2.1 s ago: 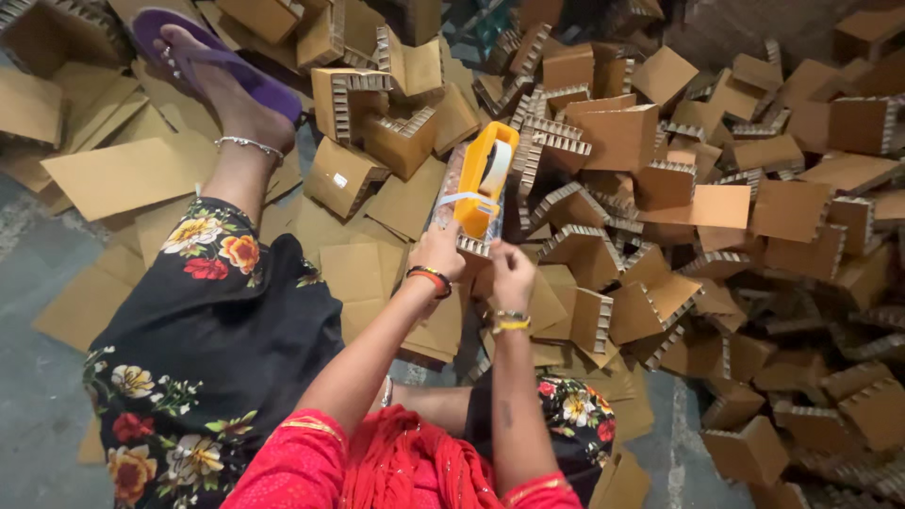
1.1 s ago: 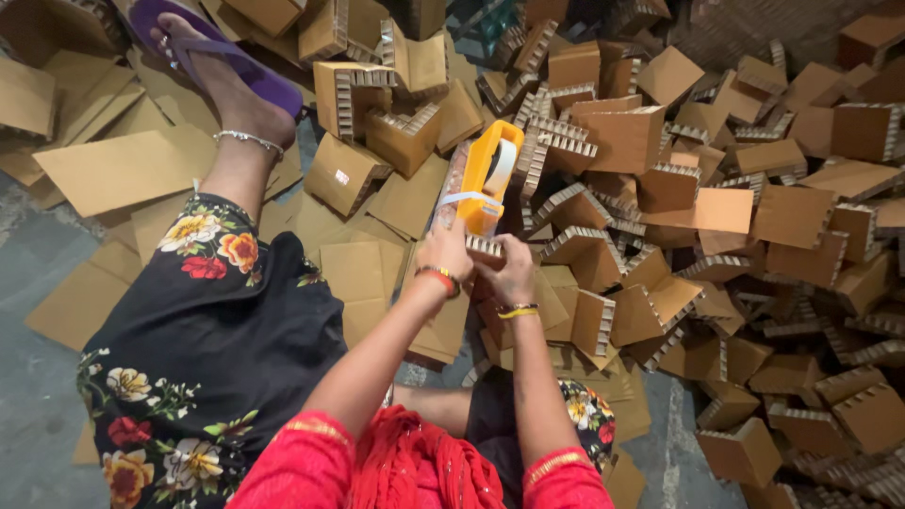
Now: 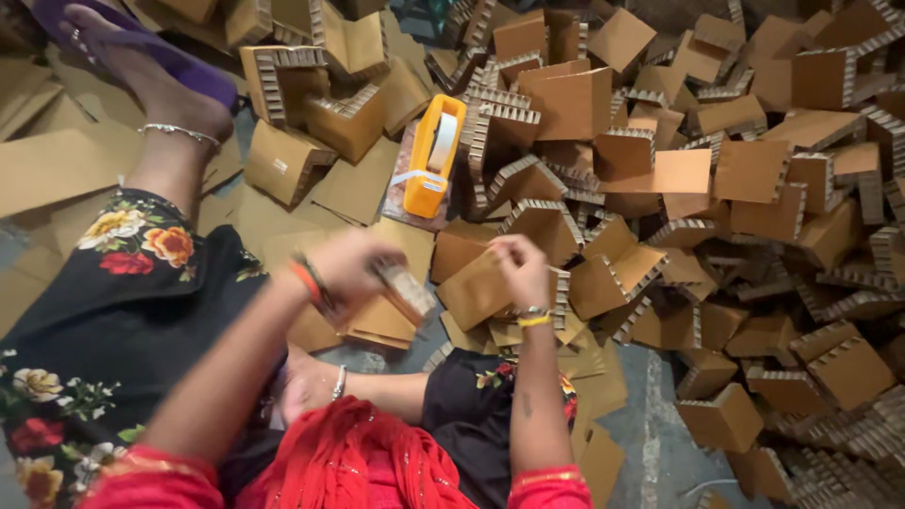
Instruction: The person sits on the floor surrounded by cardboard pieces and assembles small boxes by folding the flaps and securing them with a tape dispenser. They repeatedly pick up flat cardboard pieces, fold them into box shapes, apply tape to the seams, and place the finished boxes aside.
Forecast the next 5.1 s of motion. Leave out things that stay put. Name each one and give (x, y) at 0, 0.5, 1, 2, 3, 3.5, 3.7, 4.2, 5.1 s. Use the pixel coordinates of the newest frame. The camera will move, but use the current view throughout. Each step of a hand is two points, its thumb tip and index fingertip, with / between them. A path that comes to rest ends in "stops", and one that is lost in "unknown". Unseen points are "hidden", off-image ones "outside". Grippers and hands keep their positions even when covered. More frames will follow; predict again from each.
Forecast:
honeycomb cardboard corner piece: (544, 229) (546, 225) (403, 304) (395, 299) (388, 286) (385, 288) (386, 286) (400, 271) (423, 255)
small flat cardboard sheet: (475, 291) (475, 291) (475, 291) (475, 291) (359, 321) (354, 317) (351, 316) hidden hidden
left hand: (388, 283)/(401, 267) (377, 230)/(378, 224) (395, 256)/(379, 222) (383, 289)/(391, 262) (385, 287)/(398, 265) (394, 291)/(396, 264) (394, 284)/(395, 264) (397, 274)/(392, 251) (407, 238)/(415, 234)
right hand: (497, 247)/(495, 246) (564, 230)/(583, 207) (413, 298)/(427, 263) (425, 285)/(442, 235) (398, 315)/(398, 279) (386, 291)/(377, 282) (375, 297)/(372, 281) (411, 277)/(419, 247) (432, 258)/(428, 275)

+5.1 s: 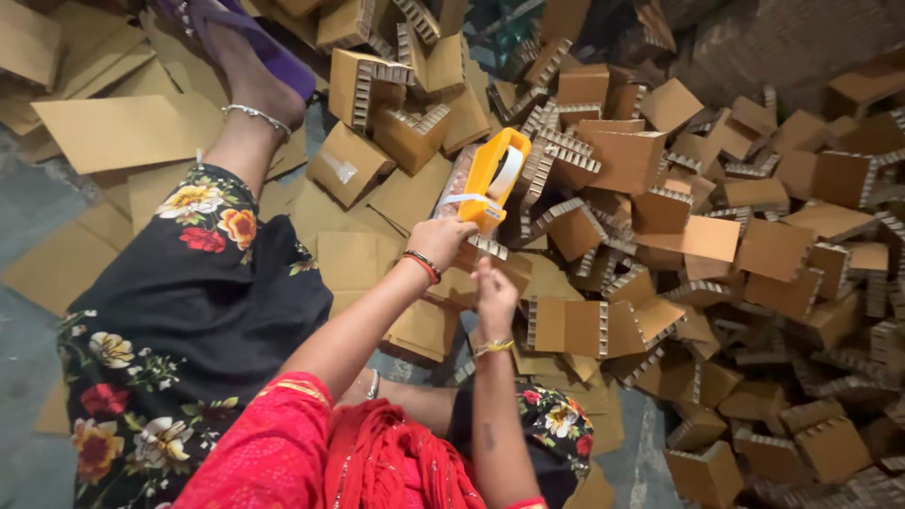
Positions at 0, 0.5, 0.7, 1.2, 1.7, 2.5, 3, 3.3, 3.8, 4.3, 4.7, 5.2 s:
honeycomb cardboard corner piece: (478, 254) (480, 243) (480, 240) (474, 266) (458, 263) (471, 254) (474, 248) (474, 242) (471, 242) (472, 237) (469, 240) (464, 283)
left hand: (463, 236)/(471, 233) (461, 226)/(471, 226) (459, 225)/(466, 228) (456, 250)/(460, 246) (429, 261)/(416, 252) (456, 243)/(466, 237) (452, 241)/(464, 231) (460, 233)/(462, 220) (459, 233)/(470, 222) (454, 228)/(466, 217) (454, 228)/(465, 222) (453, 279)/(457, 271)
right hand: (483, 259)/(475, 273) (475, 242)/(496, 229) (501, 209)/(496, 219) (475, 240)/(473, 242) (498, 267)/(479, 253) (482, 258)/(484, 241) (498, 211)/(502, 237) (465, 246)/(468, 270) (480, 218)/(478, 228) (479, 218)/(480, 228) (475, 219)/(481, 231) (469, 263)/(465, 265)

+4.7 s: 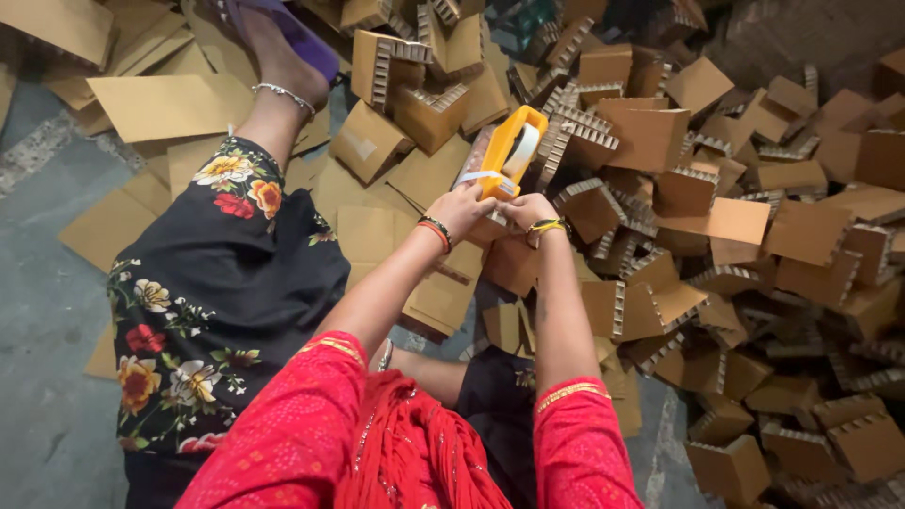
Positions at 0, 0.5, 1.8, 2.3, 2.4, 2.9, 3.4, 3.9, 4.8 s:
honeycomb cardboard corner piece: (493, 225) (487, 265) (494, 228) (498, 225) (495, 228) (497, 249) hidden hidden hidden
honeycomb cardboard corner piece: (602, 308) (602, 308) (602, 308) (602, 308) (602, 308) (602, 308) (581, 286) (510, 266) (461, 278)
left hand: (479, 211)/(491, 206) (476, 260)/(481, 252) (477, 216)/(485, 208) (486, 212)/(489, 203) (484, 214)/(488, 204) (477, 244)/(487, 231) (445, 224)/(467, 217) (455, 216)/(457, 214) (487, 223)/(476, 220)
right hand: (500, 205)/(505, 218) (492, 246)/(489, 248) (530, 182)/(521, 195) (496, 237)/(513, 228) (506, 219)/(503, 219) (500, 232)/(489, 234) (593, 254)/(604, 248) (537, 255)/(547, 240) (469, 274)/(478, 251)

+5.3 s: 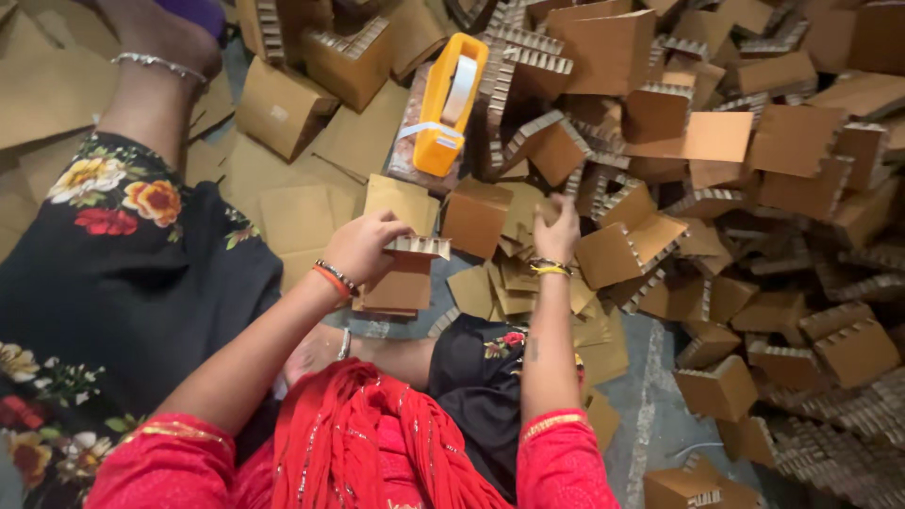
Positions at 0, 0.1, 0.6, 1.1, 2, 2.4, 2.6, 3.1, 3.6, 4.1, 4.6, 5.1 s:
honeycomb cardboard corner piece: (406, 269) (409, 264) (407, 256) (393, 229) (422, 238) (416, 225) (423, 222) (430, 203) (433, 210) (435, 252) (418, 261) (438, 200)
small flat cardboard sheet: (523, 209) (526, 209) (583, 207) (431, 254) (419, 251) hidden hidden hidden hidden hidden hidden hidden
left hand: (394, 255)/(409, 237) (398, 252)/(409, 236) (391, 246)/(403, 228) (407, 240)/(407, 217) (405, 258)/(419, 220) (403, 233)/(411, 208) (396, 227)/(414, 194) (401, 204)/(413, 181) (399, 214)/(422, 186) (414, 253)/(424, 249) (409, 255)/(421, 240) (407, 222)/(397, 199)
right hand: (537, 204)/(556, 193) (528, 223)/(554, 215) (580, 241)/(583, 236) (440, 258)/(446, 240) (411, 250)/(425, 233) (443, 214)/(460, 188) (460, 144)/(460, 149) (444, 215)/(440, 231) (459, 166)/(454, 172) (455, 250)/(456, 238) (427, 291)/(425, 229) (452, 231)/(458, 205)

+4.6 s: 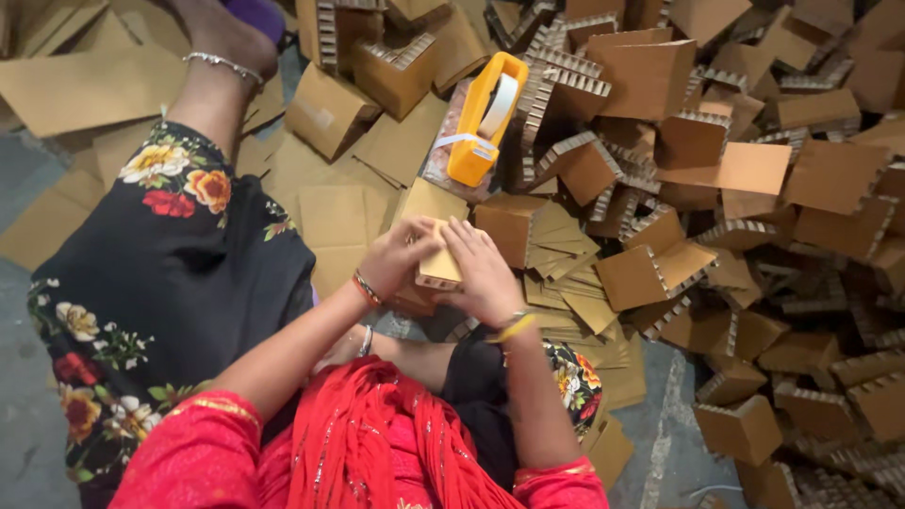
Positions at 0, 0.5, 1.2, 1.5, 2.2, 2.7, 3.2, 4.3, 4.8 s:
honeycomb cardboard corner piece: (438, 262) (464, 202) (448, 222) (461, 211) (462, 208) (460, 257) (456, 222) (458, 208) (460, 211)
left hand: (429, 256)/(442, 242) (430, 224)/(422, 201) (428, 224)/(439, 201) (440, 217)/(451, 189) (438, 206)/(456, 192) (437, 283)/(457, 271) (436, 240)/(459, 187) (444, 217)/(445, 185) (438, 217)/(444, 191)
right hand: (445, 292)/(446, 232) (472, 235)/(479, 210) (493, 162)/(488, 176) (470, 218)/(466, 239) (470, 174)/(466, 180) (477, 224)/(477, 211) (449, 236)/(463, 219) (458, 217)/(461, 243) (468, 178)/(458, 176)

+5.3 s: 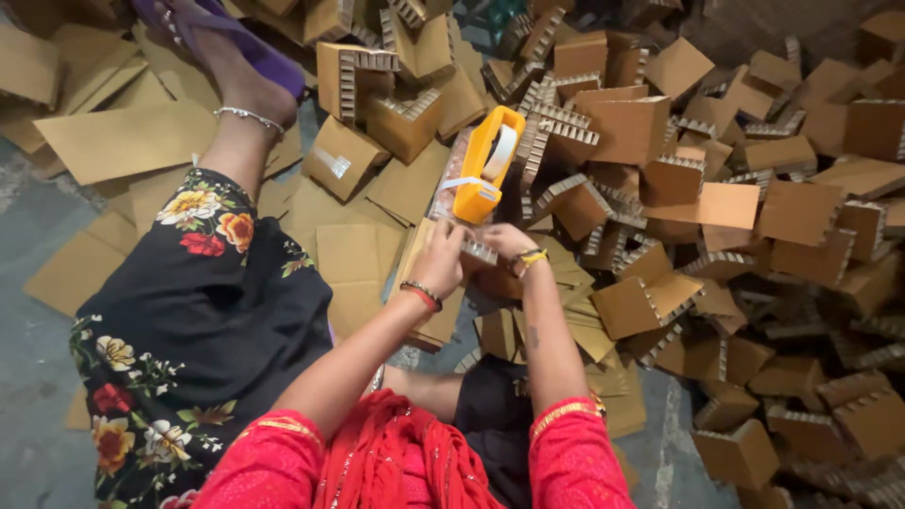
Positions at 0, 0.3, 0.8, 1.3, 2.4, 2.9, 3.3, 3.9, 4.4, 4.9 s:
honeycomb cardboard corner piece: (478, 254) (471, 281) hidden hidden hidden hidden hidden hidden hidden hidden
honeycomb cardboard corner piece: (498, 280) (498, 280) (498, 280) (494, 277) (435, 294) (446, 292) (448, 289) (449, 295) (442, 292) (464, 266)
small flat cardboard sheet: hidden hidden hidden hidden (534, 259) (529, 249) (523, 251) (489, 329) (447, 313) (453, 279)
left hand: (452, 254)/(468, 237) (461, 303)/(475, 290) (347, 63)/(302, 20) (433, 252)/(436, 228) (460, 231)/(448, 239) (417, 282)/(437, 265) (421, 280)/(437, 261) (430, 284)/(440, 264) (428, 299)/(449, 265) (441, 267)/(451, 243)
right hand: (470, 235)/(466, 240) (482, 272)/(478, 267) (549, 261)/(561, 226) (502, 289)/(505, 263) (462, 282)/(454, 242) (531, 243)/(560, 226) (514, 259)/(556, 239) (502, 322)/(512, 286) (433, 297)/(453, 269) (468, 276)/(485, 252)

